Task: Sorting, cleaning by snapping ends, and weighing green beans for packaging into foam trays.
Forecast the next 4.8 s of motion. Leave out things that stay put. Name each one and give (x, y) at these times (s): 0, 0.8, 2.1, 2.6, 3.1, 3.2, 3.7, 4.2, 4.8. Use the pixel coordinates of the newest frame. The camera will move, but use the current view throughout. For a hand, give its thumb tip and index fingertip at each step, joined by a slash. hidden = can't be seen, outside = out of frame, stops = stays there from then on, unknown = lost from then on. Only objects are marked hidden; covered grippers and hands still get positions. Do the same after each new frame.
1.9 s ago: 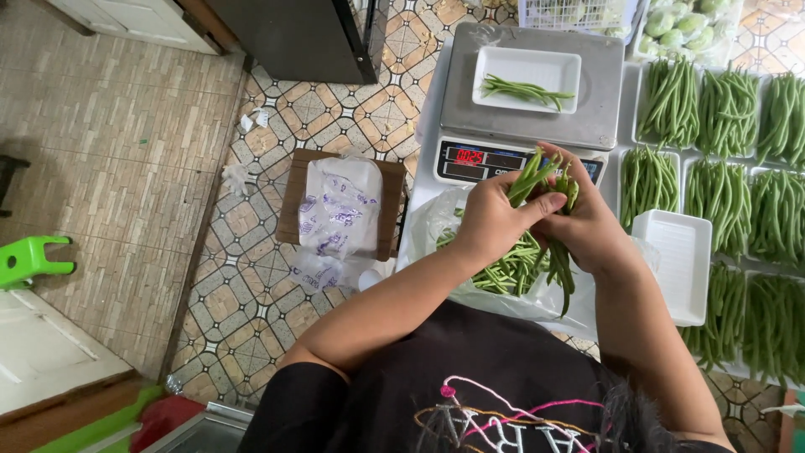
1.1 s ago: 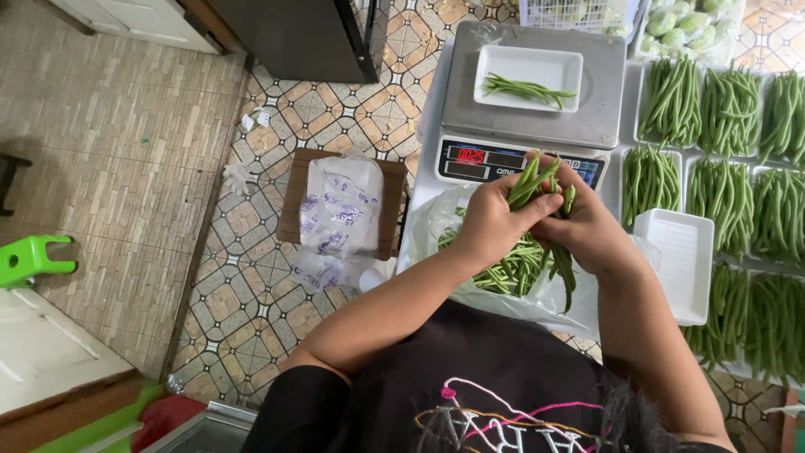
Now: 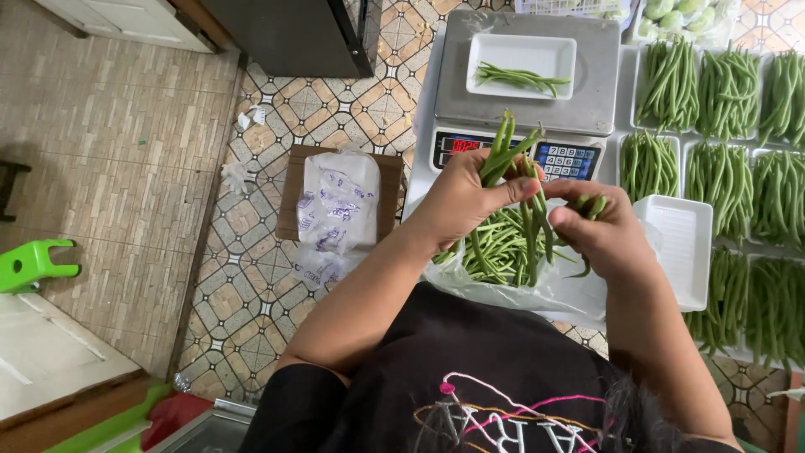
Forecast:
bunch of green beans: (513, 176) (513, 193) (490, 206) (474, 202) (514, 226) (514, 221) (507, 224) (451, 211) (488, 205)
left hand: (542, 184)/(539, 175) (520, 178)/(536, 165) (496, 200)/(508, 199) (500, 200)/(495, 200) (544, 248)/(528, 239) (543, 243)/(530, 237) (532, 249)/(512, 243) (479, 239)/(466, 228) (516, 225)/(499, 222)
right hand: (548, 209)/(542, 194) (506, 203)/(509, 198) (501, 218)/(500, 210) (638, 158)/(605, 161) (621, 162)/(623, 131) (607, 175)/(618, 123) (646, 173)/(663, 135) (677, 195)/(692, 165) (553, 176)/(531, 157)

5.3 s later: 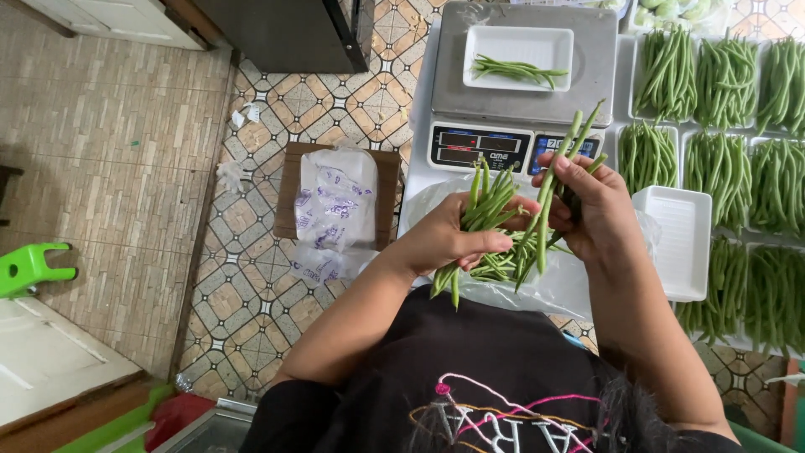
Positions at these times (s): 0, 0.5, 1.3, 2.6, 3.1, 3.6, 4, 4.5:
bunch of green beans: (481, 216) (479, 182) (487, 163) (488, 127) (558, 4) (504, 54) (524, 67) (533, 59)
left hand: (516, 240)/(531, 209) (513, 194)/(512, 176) (495, 160)/(502, 156) (506, 119)/(521, 119) outside (463, 34)/(452, 19) (515, 81)/(509, 27) (523, 82)/(523, 28)
right hand: (560, 158)/(546, 160) (555, 163)/(539, 167) (504, 182)/(507, 187) (489, 172)/(487, 146) (567, 58)/(573, 52) (520, 60)/(524, 50) (517, 67)/(522, 59) (560, 35)/(552, 25)

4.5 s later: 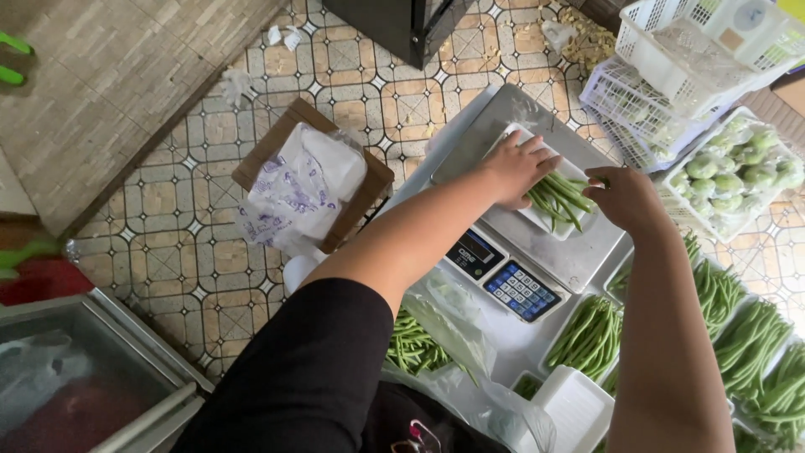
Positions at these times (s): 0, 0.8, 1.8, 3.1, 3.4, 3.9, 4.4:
bunch of green beans: (551, 191) (533, 189) stops
bunch of green beans: hidden (515, 352) (354, 374) (328, 306) (329, 304) (335, 308) (368, 335)
clear plastic bag of green beans: (440, 346) (440, 346) (449, 361) (410, 343) (399, 346) (412, 352) (435, 346)
left hand: (530, 207)/(560, 158) (514, 370)/(527, 346) (324, 384)/(316, 395) (288, 316)/(323, 297) (291, 326)/(330, 290) (296, 332)/(336, 292) (358, 354)/(376, 347)
right hand: (586, 189)/(587, 172) (608, 289)/(616, 294) (366, 370)/(374, 359) (377, 331)/(383, 299) (379, 340)/(398, 301) (442, 375)/(420, 325) (449, 310)/(449, 305)

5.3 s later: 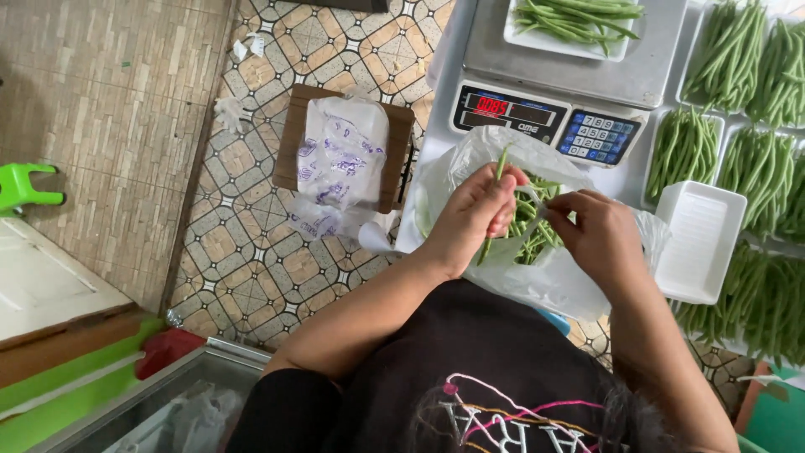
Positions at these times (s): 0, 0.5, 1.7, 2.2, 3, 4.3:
bunch of green beans: (494, 201) (453, 247) (466, 211) (530, 187) (455, 210) (490, 232)
left hand: (508, 180)/(521, 183) (470, 197)/(486, 198) (479, 185)/(495, 187) (530, 191)/(550, 186) (462, 182)/(477, 176) (506, 203)/(520, 205)
right hand: (548, 211)/(549, 204) (598, 208)/(602, 211) (521, 195)/(518, 191) (545, 199)/(545, 191) (502, 204)/(507, 201) (544, 228)/(544, 223)

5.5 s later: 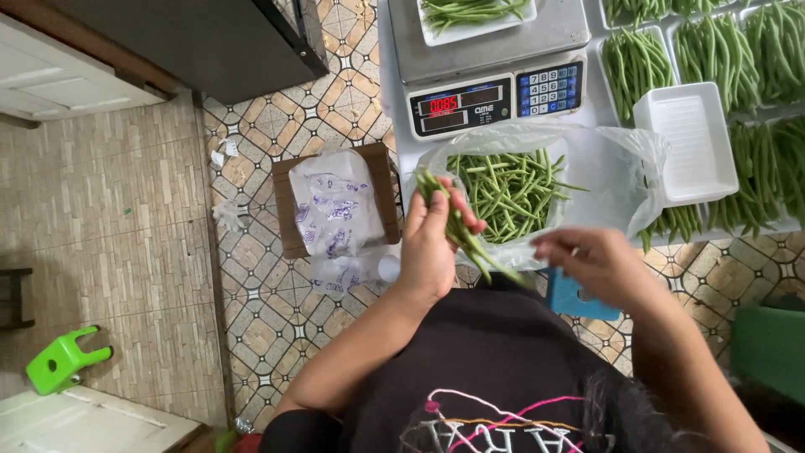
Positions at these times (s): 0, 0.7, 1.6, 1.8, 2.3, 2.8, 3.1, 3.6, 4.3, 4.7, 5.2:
bunch of green beans: (455, 224) (452, 237) (467, 243) (468, 244) (448, 218) (441, 205) (435, 205) (462, 214) (460, 215) (458, 207) (464, 230)
left hand: (437, 191)/(451, 181) (446, 204)/(456, 198) (465, 207)/(475, 202) (464, 209)/(475, 203) (418, 178)/(424, 171) (410, 172)/(414, 164) (406, 170)/(411, 163) (463, 201)/(478, 192) (460, 213)/(472, 176) (461, 215)/(460, 168) (470, 219)/(485, 214)
right hand: (540, 247)/(532, 243) (550, 182)/(551, 183) (647, 162)/(639, 156) (660, 165)/(651, 154) (568, 227)/(567, 209) (533, 246)/(535, 232) (508, 246)/(509, 239) (483, 207)/(484, 193) (474, 199)/(477, 190) (476, 207)/(478, 186) (482, 184)/(480, 168)

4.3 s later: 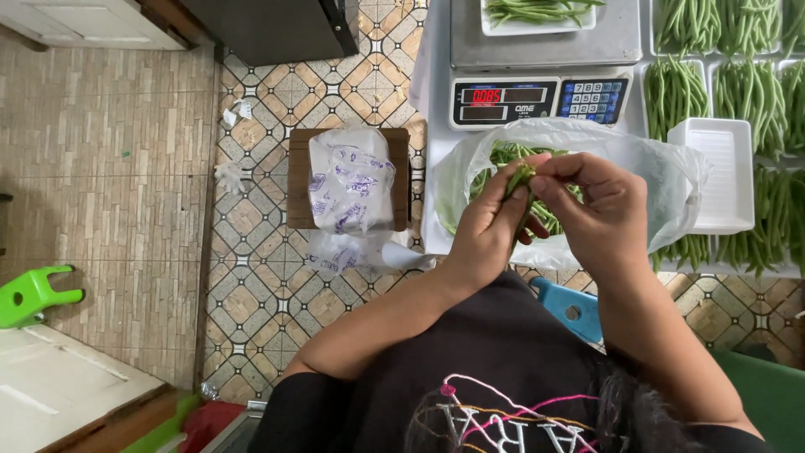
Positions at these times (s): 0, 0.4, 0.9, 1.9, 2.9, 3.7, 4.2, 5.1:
bunch of green beans: (518, 191) (517, 183) (520, 207) (521, 192) (469, 219) (499, 192) (470, 219) (479, 220)
left hand: (520, 189)/(539, 154) (523, 189)/(526, 146) (531, 196)/(542, 195) (530, 183)/(538, 186) (475, 186)/(485, 190) (500, 171)/(510, 170) (467, 178)/(480, 174) (484, 186)/(498, 181)
right hand: (536, 178)/(540, 170) (536, 186)/(542, 165) (547, 164)/(547, 149) (556, 186)/(560, 186) (555, 200)/(555, 193) (523, 225)/(519, 213) (525, 180)/(531, 184) (552, 210)/(557, 209)

